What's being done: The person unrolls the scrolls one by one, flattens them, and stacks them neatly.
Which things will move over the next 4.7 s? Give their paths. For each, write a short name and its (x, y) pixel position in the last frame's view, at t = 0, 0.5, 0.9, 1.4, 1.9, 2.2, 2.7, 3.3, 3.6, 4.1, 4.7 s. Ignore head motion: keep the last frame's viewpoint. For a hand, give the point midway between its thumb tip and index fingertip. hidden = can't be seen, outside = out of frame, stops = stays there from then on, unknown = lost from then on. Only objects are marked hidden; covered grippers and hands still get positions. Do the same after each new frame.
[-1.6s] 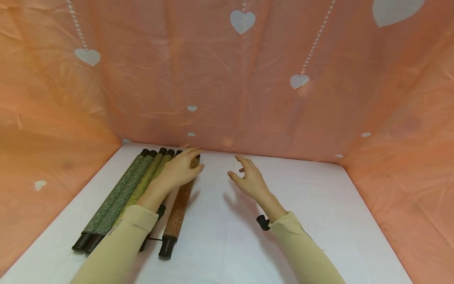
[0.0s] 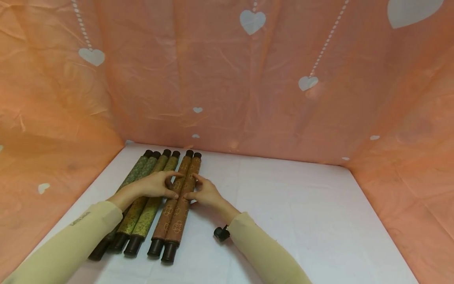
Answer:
brown patterned scroll: (179, 200) (193, 200) (219, 205) (246, 216) (248, 222) stops
left hand: (179, 185) (191, 183) (215, 186) (241, 199) (244, 209) (243, 211) (239, 211) (238, 213) (238, 213) (234, 210) (229, 210)
right hand: (186, 184) (198, 181) (222, 183) (247, 194) (249, 203) (249, 203) (252, 204) (255, 207) (256, 203) (258, 204) (265, 204)

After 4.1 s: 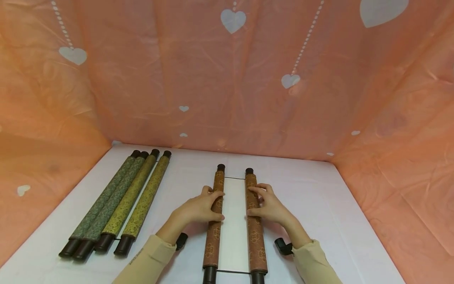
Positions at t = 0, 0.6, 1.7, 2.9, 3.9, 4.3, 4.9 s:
left hand: (221, 206) (217, 207) (209, 202) (198, 197) (189, 198) (189, 200) (185, 197)
right hand: (245, 200) (252, 200) (259, 199) (275, 195) (281, 197) (284, 201) (291, 201)

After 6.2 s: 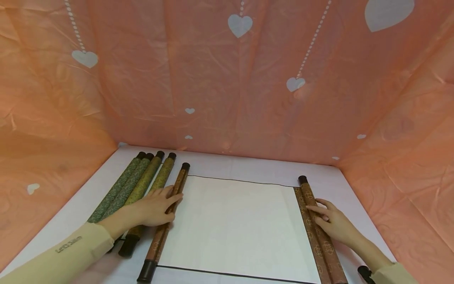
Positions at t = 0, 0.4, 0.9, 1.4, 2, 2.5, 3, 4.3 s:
brown patterned scroll: (240, 222) (240, 223) (239, 222) (240, 222) (240, 222) (243, 213) (243, 199) (244, 196)
left hand: (176, 205) (173, 207) (166, 205) (164, 206) (169, 206) (171, 193) (175, 183) (168, 180)
right hand: (308, 212) (305, 216) (308, 217) (310, 216) (311, 215) (313, 205) (308, 192) (303, 192)

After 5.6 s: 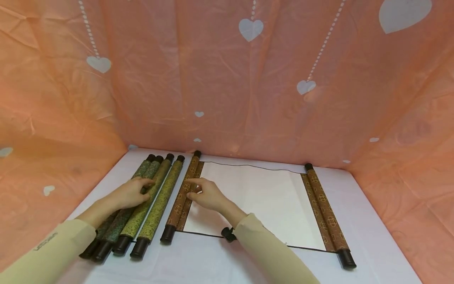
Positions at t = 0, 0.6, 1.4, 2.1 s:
left hand: (150, 189) (153, 189) (155, 186) (154, 177)
right hand: (182, 188) (160, 193) (159, 198) (159, 192)

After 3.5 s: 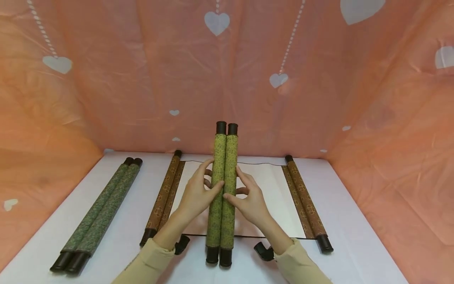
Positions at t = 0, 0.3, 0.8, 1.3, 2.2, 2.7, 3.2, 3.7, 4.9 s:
left hand: (216, 171) (217, 171) (214, 171) (220, 176) (205, 171) (205, 170) (193, 164) (195, 164) (183, 162)
right hand: (227, 180) (231, 180) (236, 179) (232, 179) (247, 173) (248, 170) (260, 167) (256, 168) (270, 166)

